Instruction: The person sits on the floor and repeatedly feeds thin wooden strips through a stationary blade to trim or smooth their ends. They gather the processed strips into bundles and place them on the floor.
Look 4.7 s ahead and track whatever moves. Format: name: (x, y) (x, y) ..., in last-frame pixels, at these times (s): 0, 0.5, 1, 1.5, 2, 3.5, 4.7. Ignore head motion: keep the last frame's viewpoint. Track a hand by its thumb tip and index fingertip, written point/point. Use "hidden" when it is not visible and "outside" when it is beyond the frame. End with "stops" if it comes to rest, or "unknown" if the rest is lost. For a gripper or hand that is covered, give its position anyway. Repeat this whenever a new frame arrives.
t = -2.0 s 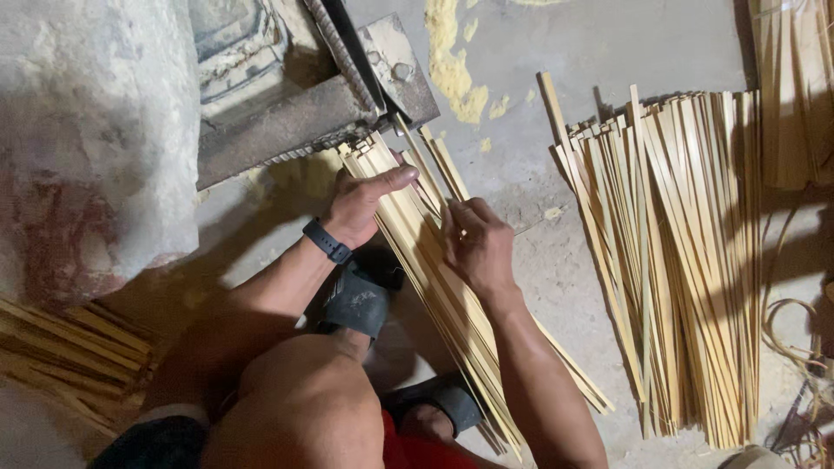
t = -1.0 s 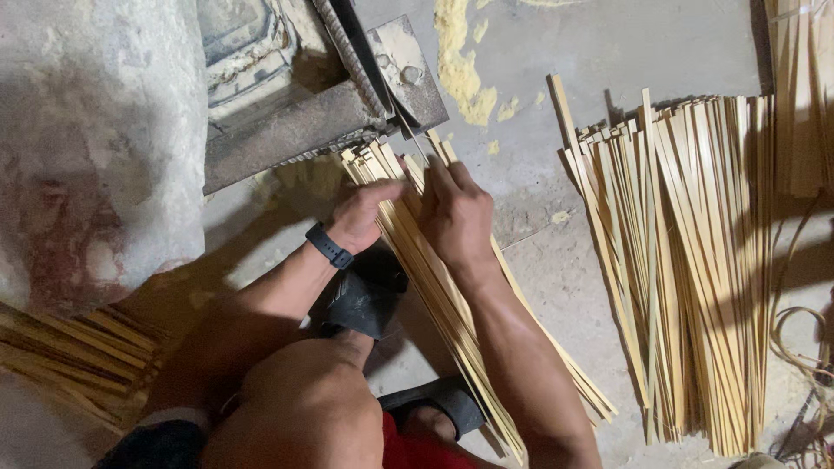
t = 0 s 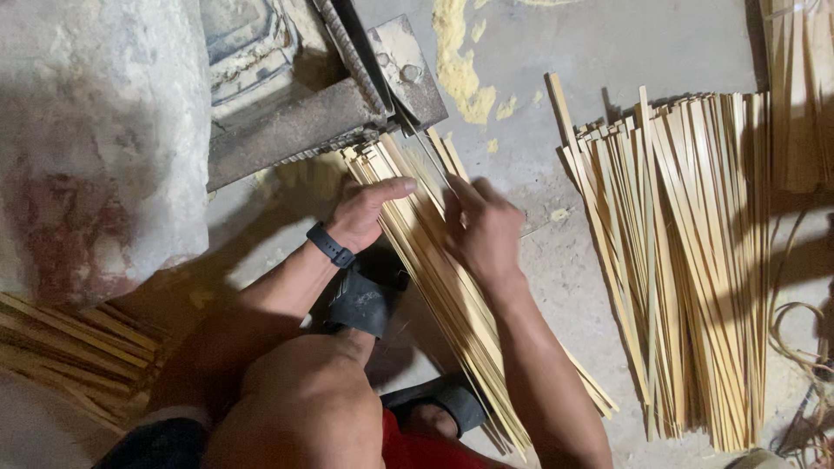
thin wooden strip: hidden (485, 256) (467, 228) hidden hidden hidden hidden
right hand: (444, 198)/(450, 172) (461, 212)/(457, 203) (438, 187)/(439, 183) (456, 203)/(451, 190) (453, 207)/(453, 182) (421, 182)/(421, 150) (454, 228)/(448, 219)

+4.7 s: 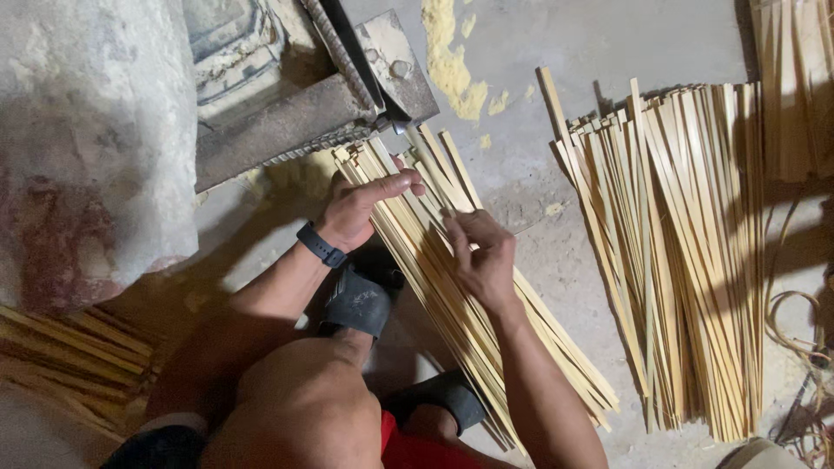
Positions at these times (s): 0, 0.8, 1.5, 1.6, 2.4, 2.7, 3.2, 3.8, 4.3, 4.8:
thin wooden strip: hidden hidden hidden hidden hidden hidden hidden (474, 250) (466, 232) hidden
right hand: (449, 225)/(443, 217) (441, 214)/(447, 188) (434, 194)/(436, 175) (444, 207)/(446, 187) (414, 171)/(417, 176) (438, 200)/(441, 176) (427, 182)/(426, 165) (443, 216)/(444, 193) (438, 191)/(438, 171) (419, 175)/(420, 158)

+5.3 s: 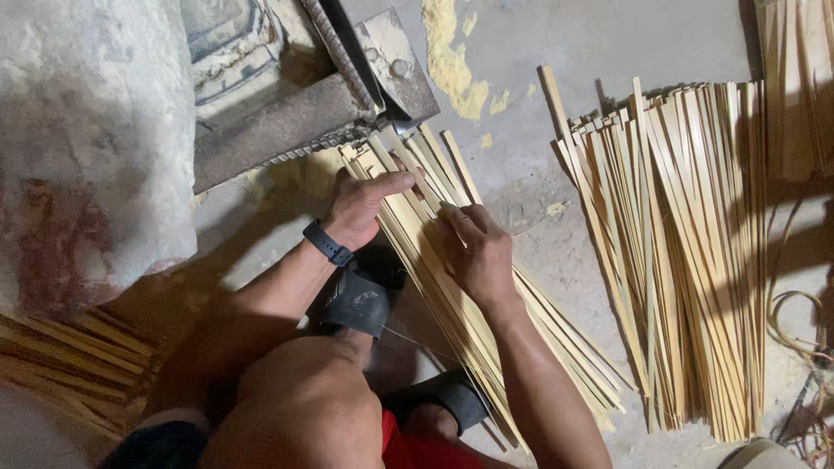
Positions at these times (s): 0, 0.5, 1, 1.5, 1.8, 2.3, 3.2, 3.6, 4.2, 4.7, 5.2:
thin wooden strip: hidden hidden hidden hidden hidden hidden (469, 247) (448, 220) hidden hidden hidden
thin wooden strip: hidden hidden hidden hidden hidden hidden hidden hidden hidden (472, 253) (459, 238)
left hand: (406, 182)/(412, 174) (393, 181)/(401, 170) (402, 180)/(408, 169) (393, 188)/(398, 163) (398, 191)/(405, 182) (397, 188)/(402, 181) (399, 173)/(406, 167) (389, 177)/(395, 168) (394, 183)/(401, 175) (402, 182)/(402, 166) (396, 177)/(400, 175)
right hand: (438, 222)/(443, 201) (416, 190)/(414, 145) (435, 213)/(440, 187) (444, 221)/(452, 184) (429, 236)/(435, 215) (454, 222)/(448, 205) (446, 211)/(445, 196) (427, 182)/(423, 159) (414, 177)/(416, 152) (442, 220)/(442, 196) (438, 198)/(439, 170)

